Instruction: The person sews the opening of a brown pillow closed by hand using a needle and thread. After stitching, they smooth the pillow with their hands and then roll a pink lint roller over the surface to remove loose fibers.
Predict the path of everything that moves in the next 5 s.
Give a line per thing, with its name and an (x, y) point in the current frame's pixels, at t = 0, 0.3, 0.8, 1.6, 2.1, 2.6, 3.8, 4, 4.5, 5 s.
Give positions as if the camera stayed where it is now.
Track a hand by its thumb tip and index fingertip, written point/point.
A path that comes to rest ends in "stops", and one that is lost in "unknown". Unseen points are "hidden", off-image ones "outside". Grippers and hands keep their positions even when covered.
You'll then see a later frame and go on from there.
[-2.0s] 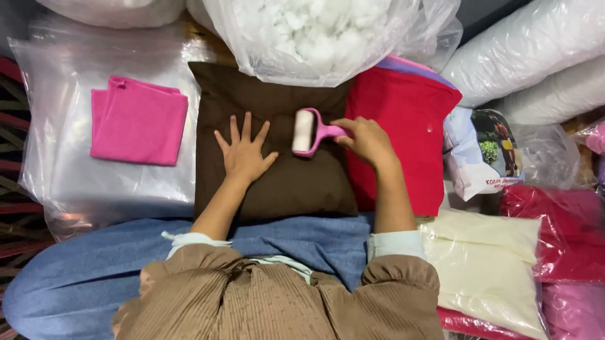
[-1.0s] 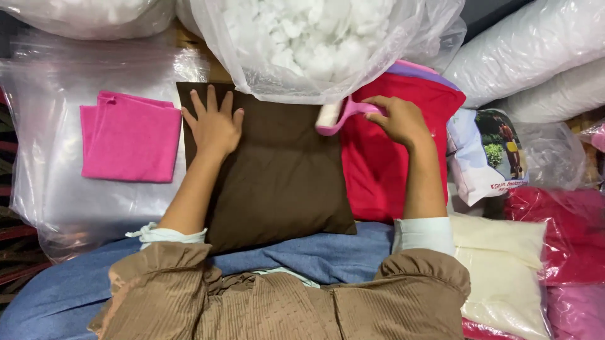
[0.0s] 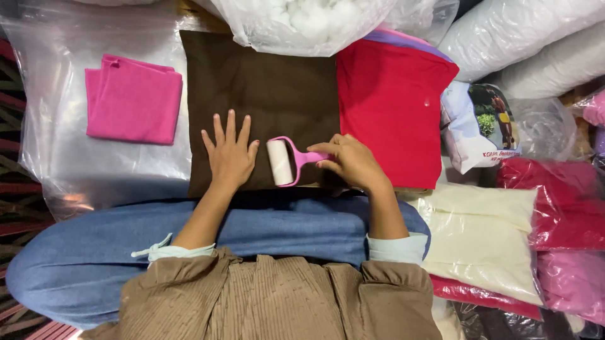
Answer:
pink lint roller: (294, 160) (320, 165) (296, 174) (308, 156) (299, 121) (340, 102) (338, 85) (357, 89) (308, 132) (297, 170)
left hand: (256, 142)/(247, 118) (261, 146)/(248, 122) (260, 143)/(249, 118) (259, 136)/(247, 112) (257, 116)/(245, 93) (246, 106)/(234, 82) (285, 105)/(284, 84) (273, 74)/(264, 51) (258, 131)/(249, 106) (257, 150)/(250, 126)
right hand: (319, 165)/(312, 152) (347, 172)/(341, 156) (322, 179)/(315, 164) (339, 165)/(334, 148) (324, 130)/(321, 115) (363, 105)/(361, 95) (360, 87)/(360, 75) (378, 95)/(380, 82) (338, 142)/(334, 125) (322, 177)/(317, 164)

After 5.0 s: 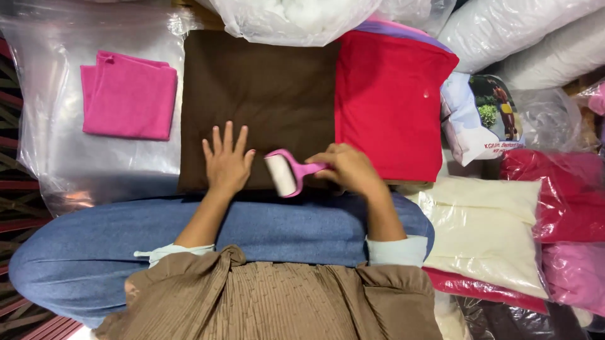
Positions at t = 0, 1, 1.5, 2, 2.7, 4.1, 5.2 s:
brown pillow: (260, 111) (260, 111) (260, 111) (260, 111) (260, 111) (260, 111) (325, 219)
pink lint roller: (293, 171) (338, 152) (322, 116) (282, 84) (353, 76) (382, 114) (375, 120)
left hand: (252, 152)/(244, 129) (223, 161)/(211, 140) (239, 120)/(221, 93) (245, 70)/(234, 47) (232, 87)/(216, 66) (299, 136)/(300, 118) (180, 163)/(188, 149)
right hand: (318, 177)/(312, 163) (363, 156)/(358, 144) (349, 121)/(345, 108) (313, 84)/(316, 67) (380, 84)/(380, 72) (389, 140)/(404, 119) (407, 222)/(416, 228)

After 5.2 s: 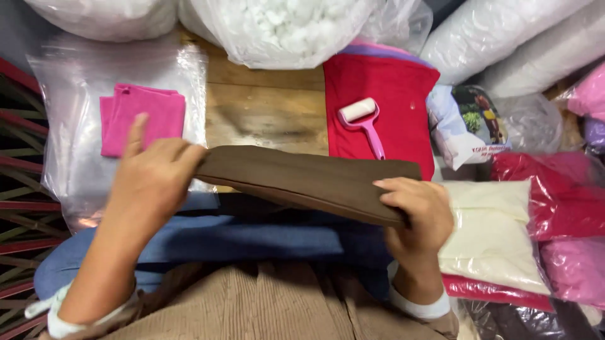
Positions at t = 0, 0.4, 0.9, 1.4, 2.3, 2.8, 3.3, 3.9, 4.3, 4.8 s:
brown pillow: (304, 181) (255, 141) (255, 129) stops
pink lint roller: (365, 121) (365, 121) (365, 121) (359, 120) (311, 144) (331, 152) (296, 126) (292, 119) (280, 96) (313, 78)
left hand: (193, 160)/(198, 148) (177, 96)/(179, 56) (247, 143)/(232, 123) (227, 141)/(209, 121) (238, 152)/(228, 130) (244, 154)/(231, 130) (258, 162)/(246, 142) (239, 141)/(229, 122) (237, 117)/(228, 102) (227, 109)/(221, 96)
right hand: (382, 197)/(387, 198) (331, 102)/(342, 62) (273, 151)/(283, 127) (369, 147)/(383, 141) (336, 154)/(337, 145) (354, 166)/(357, 155) (325, 146)/(329, 130) (316, 127)/(320, 117) (309, 109)/(311, 101) (344, 88)/(348, 80)

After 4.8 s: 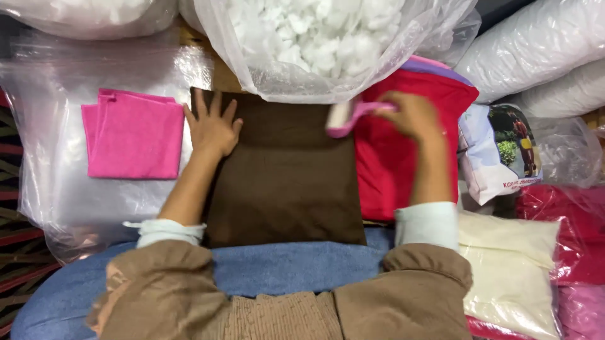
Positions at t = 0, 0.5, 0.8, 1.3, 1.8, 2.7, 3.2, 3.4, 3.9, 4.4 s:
pink lint roller: (351, 114) (365, 108) (332, 146) (365, 180) (349, 212) (312, 205) (299, 166) (374, 157) (349, 124) (323, 117)
left hand: (240, 121)/(233, 104) (258, 112)/(249, 93) (241, 152)/(230, 129) (252, 176)/(237, 153) (259, 192)/(241, 168) (252, 168)/(237, 143) (261, 154)/(247, 132) (248, 158)/(235, 132) (242, 122)/(224, 100) (271, 122)/(260, 101)
right hand: (377, 113)/(382, 103) (393, 108)/(399, 97) (353, 148)/(356, 135) (386, 186)/(390, 172) (371, 217)/(374, 201) (336, 206)/(337, 190) (322, 167)/(324, 153) (397, 160)/(402, 149) (373, 125)/(379, 113) (354, 113)/(362, 105)

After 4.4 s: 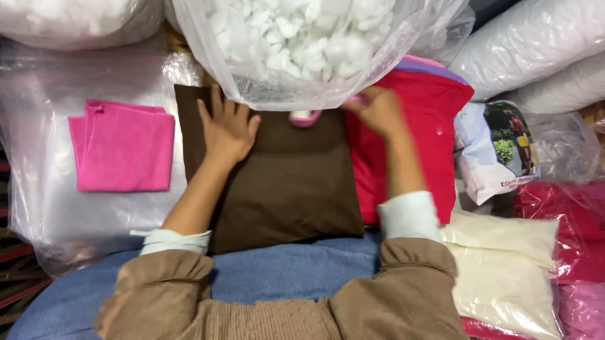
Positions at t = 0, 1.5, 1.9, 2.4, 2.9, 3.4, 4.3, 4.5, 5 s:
brown pillow: (271, 167) (271, 167) (271, 167) (271, 167) (328, 230) (259, 247) (251, 187) stops
pink lint roller: (312, 111) (373, 203) (392, 185) (400, 140) (400, 140) (394, 140) (383, 140) (383, 133) (330, 154)
left hand: (259, 119)/(247, 97) (257, 185)/(238, 158) (258, 186)/(244, 165) (332, 153)/(355, 139) (348, 231)/(339, 238) (194, 194)/(190, 178) (240, 168)/(219, 141) (228, 171)/(205, 148) (218, 163)/(207, 142)
right hand: (344, 106)/(353, 97) (393, 207)/(397, 191) (412, 195)/(414, 180) (338, 184)/(350, 164) (420, 252)/(417, 239) (374, 184)/(377, 174) (372, 151)/(398, 132) (392, 152)/(406, 147) (361, 151)/(359, 135)

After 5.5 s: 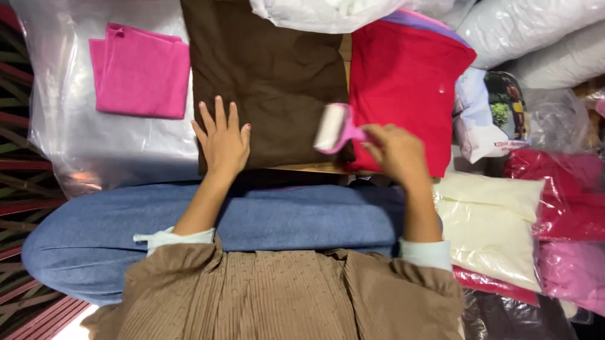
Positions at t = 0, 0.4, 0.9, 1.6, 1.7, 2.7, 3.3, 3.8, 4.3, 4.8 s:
pink lint roller: (341, 130) (353, 151) (322, 152) (371, 152) (339, 151) (327, 145) (376, 112) (342, 76) (307, 48) (309, 49)
left hand: (248, 126)/(232, 106) (253, 136)/(236, 111) (280, 136)/(268, 111) (257, 133)/(237, 111) (285, 132)/(274, 105) (267, 142)/(258, 120) (238, 103)/(214, 81) (265, 80)/(243, 53) (274, 50)/(266, 30) (266, 53)/(257, 36)
right hand: (367, 148)/(365, 131) (377, 167)/(372, 150) (353, 172)/(344, 152) (390, 166)/(388, 152) (361, 166)/(360, 150) (349, 154)/(345, 142) (405, 123)/(400, 110) (369, 90)/(365, 78) (333, 63)/(339, 55) (342, 52)/(343, 40)

